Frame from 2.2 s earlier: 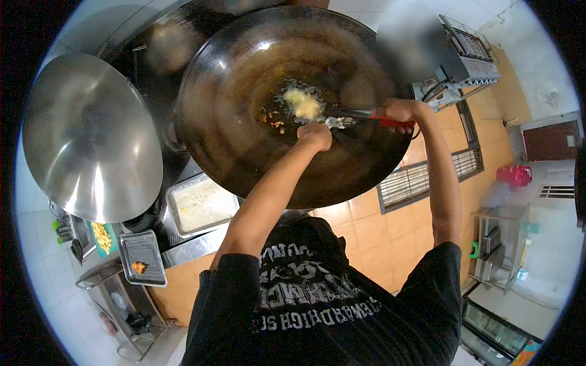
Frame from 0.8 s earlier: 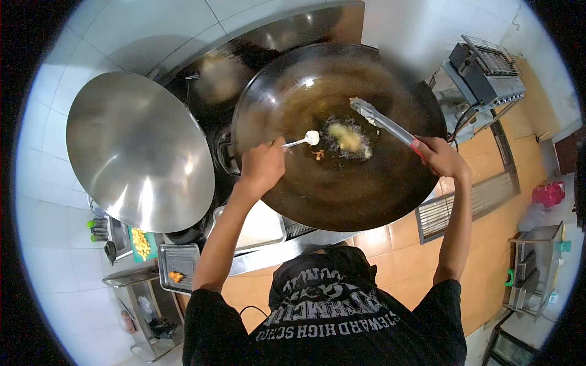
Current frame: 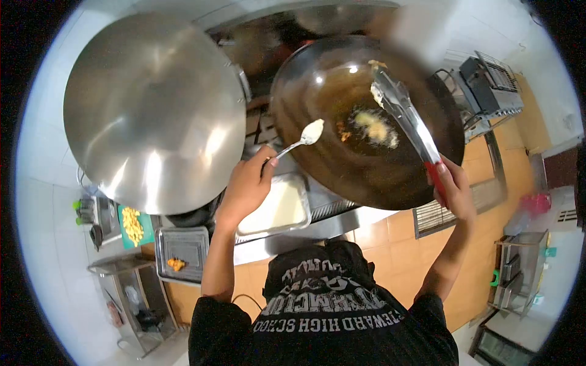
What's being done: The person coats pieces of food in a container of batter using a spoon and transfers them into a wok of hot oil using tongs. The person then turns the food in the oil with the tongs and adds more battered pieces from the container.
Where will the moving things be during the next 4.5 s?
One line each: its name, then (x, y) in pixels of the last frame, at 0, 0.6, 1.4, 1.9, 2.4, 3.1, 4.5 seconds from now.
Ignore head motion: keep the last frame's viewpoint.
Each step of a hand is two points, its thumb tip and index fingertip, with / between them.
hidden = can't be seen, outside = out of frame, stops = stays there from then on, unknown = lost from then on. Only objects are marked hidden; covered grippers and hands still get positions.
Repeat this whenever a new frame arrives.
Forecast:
metal spoon: (299, 143) (239, 217) (224, 213) (233, 213) (254, 212) (242, 210) (238, 207)
metal tongs with red handles: (412, 128) (288, 222) (275, 211) (273, 219) (294, 216) (293, 214) (281, 216)
battered food piece: hidden hidden hidden (247, 204) (263, 204) (259, 204) (255, 201)
left hand: (274, 158)/(273, 157) (227, 224)/(226, 226) (217, 223)/(214, 223) (228, 221)/(226, 219) (247, 221)/(246, 218) (235, 219)/(235, 216) (230, 215)/(231, 214)
right hand: (436, 163)/(427, 153) (305, 241)/(310, 226) (288, 230)/(289, 212) (286, 236)/(292, 222) (304, 236)/(312, 229) (304, 234)/(311, 223) (295, 237)/(298, 226)

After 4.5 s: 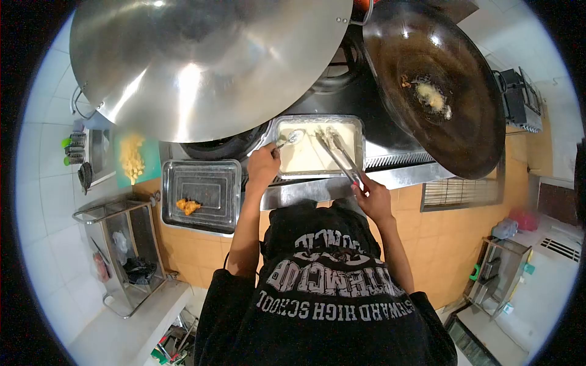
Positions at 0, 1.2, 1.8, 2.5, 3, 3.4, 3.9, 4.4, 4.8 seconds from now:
metal spoon: (287, 141) (305, 145) (294, 141) (280, 143) (290, 139) (282, 142) (279, 147) (295, 146) (294, 148)
metal tongs with red handles: (342, 158) (354, 159) (350, 160) (341, 151) (344, 157) (333, 157) (341, 148) (351, 156) (349, 152)
left hand: (277, 148)/(276, 148) (294, 154)/(293, 154) (285, 146)/(284, 146) (268, 149)/(268, 145) (280, 150)/(280, 146) (271, 152)/(269, 149) (269, 158)/(268, 155) (288, 152)/(287, 152) (287, 154)/(286, 154)
right hand: (355, 185)/(358, 172) (373, 186)/(371, 179) (368, 182)/(369, 175) (360, 167)/(360, 153) (361, 174)/(362, 164) (350, 176)/(354, 164) (360, 169)/(361, 155) (369, 176)/(373, 162) (368, 171)/(371, 158)

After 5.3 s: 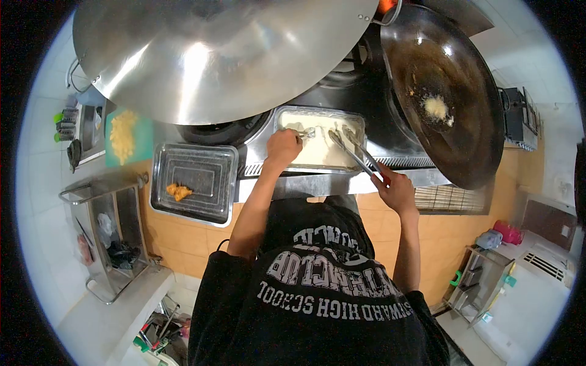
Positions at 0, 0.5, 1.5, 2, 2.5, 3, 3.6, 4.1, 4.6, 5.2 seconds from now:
metal spoon: (305, 135) (303, 139) (295, 140) (295, 142) (289, 139) (289, 141) (294, 139) (304, 146) (312, 145) (318, 144)
metal tongs with red handles: (356, 155) (373, 159) (354, 170) (351, 171) (357, 172) (368, 171) (485, 123) (464, 102) (473, 98) (475, 110)
battered food piece: (319, 131) (326, 128) (317, 134) (315, 136) (325, 134) (342, 125) (478, 70) (442, 84) (457, 92) (475, 98)
left hand: (299, 138)/(295, 138) (289, 145)/(290, 144) (277, 143)/(278, 140) (280, 145)/(280, 141) (274, 144)/(273, 141) (280, 147)/(278, 145) (287, 144)/(283, 145) (300, 154)/(295, 155) (308, 154)/(303, 154) (314, 153)/(309, 153)
right hand: (374, 176)/(379, 164) (384, 183)/(391, 170) (374, 188)/(364, 186) (371, 189)/(365, 181) (376, 192)/(368, 184) (386, 193)/(376, 184) (496, 156)/(490, 143) (474, 104)/(475, 113) (486, 100)/(488, 104) (486, 123)/(490, 122)

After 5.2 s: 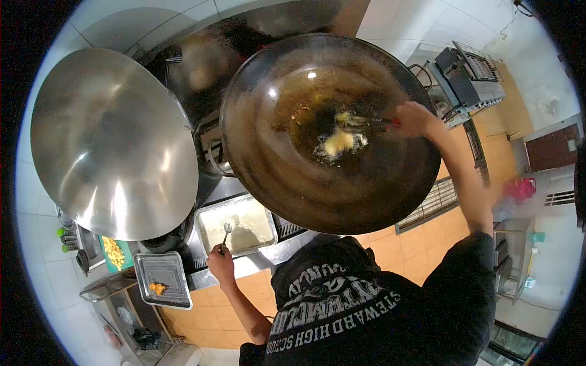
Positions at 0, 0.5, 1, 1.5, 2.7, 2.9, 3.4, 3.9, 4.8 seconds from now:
metal spoon: (225, 235) (226, 236) (229, 234) (227, 235) (226, 234) (226, 229) (224, 236) (219, 241) (218, 249)
metal tongs with red handles: (371, 122) (377, 131) (373, 135) (357, 145) (381, 141) (374, 135) (353, 128) (343, 111) (328, 98)
left hand: (222, 244)/(222, 244) (223, 245)/(222, 246) (225, 243)/(224, 242) (223, 244)/(222, 243) (222, 243)/(221, 244) (222, 239)/(221, 239) (219, 245)/(219, 246) (217, 251)/(216, 251) (217, 259)/(216, 259)
right hand: (390, 129)/(399, 122) (394, 138)/(405, 135) (390, 148)/(401, 144) (380, 152)/(389, 150) (397, 150)/(407, 148) (389, 141)/(402, 142) (372, 133)/(381, 130) (357, 112)/(371, 118) (346, 93)/(355, 108)

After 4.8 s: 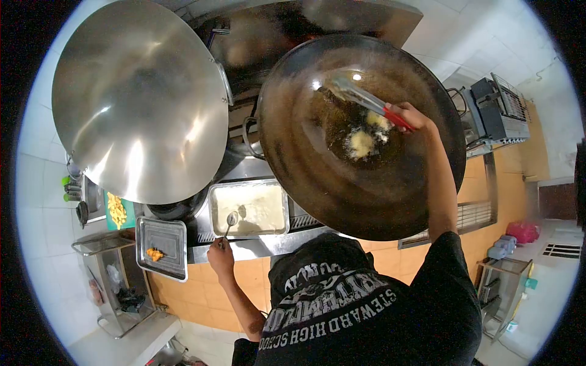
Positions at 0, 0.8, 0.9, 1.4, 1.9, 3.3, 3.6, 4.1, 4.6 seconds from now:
metal spoon: (228, 228) (225, 217) (220, 217) (213, 215) (219, 215) (244, 217) (220, 218) (236, 215) (209, 222)
metal tongs with red handles: (368, 102) (392, 130) (346, 172) (269, 229) (272, 230) (276, 220) (270, 224) stops
left hand: (224, 237)/(223, 238) (217, 226)/(217, 224) (213, 228)/(213, 227) (208, 227)/(207, 224) (212, 220)/(214, 219) (238, 219)/(243, 218) (215, 223)/(218, 222) (229, 219)/(234, 216) (203, 228)/(204, 227)
right hand: (387, 102)/(392, 118) (438, 159)/(404, 157) (396, 209)/(370, 201) (279, 250)/(286, 232) (279, 256)/(293, 243) (282, 244)/(292, 231) (280, 245)/(291, 232) stops

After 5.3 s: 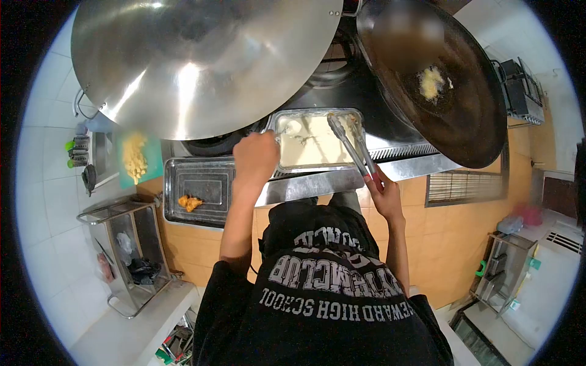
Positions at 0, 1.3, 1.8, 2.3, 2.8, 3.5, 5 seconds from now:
metal spoon: (282, 133) (296, 147) (287, 140) (295, 144) (282, 144) (294, 143) (275, 145)
metal tongs with red handles: (357, 149) (339, 160) (351, 159) (338, 163) (338, 161) (356, 158) (352, 151)
battered food piece: (294, 128) (306, 142) (300, 134) (303, 140) (293, 138) (304, 136) hidden
left hand: (272, 141)/(270, 140) (292, 153)/(291, 152) (282, 144)/(283, 143) (288, 150)/(287, 148) (275, 151)/(276, 148) (287, 151)/(288, 149) (270, 151)/(270, 148)
right hand: (367, 175)/(376, 165) (356, 180)/(354, 179) (371, 179)/(371, 175) (353, 181)/(356, 173) (357, 183)/(360, 172) (368, 180)/(374, 168) (365, 175)/(369, 164)

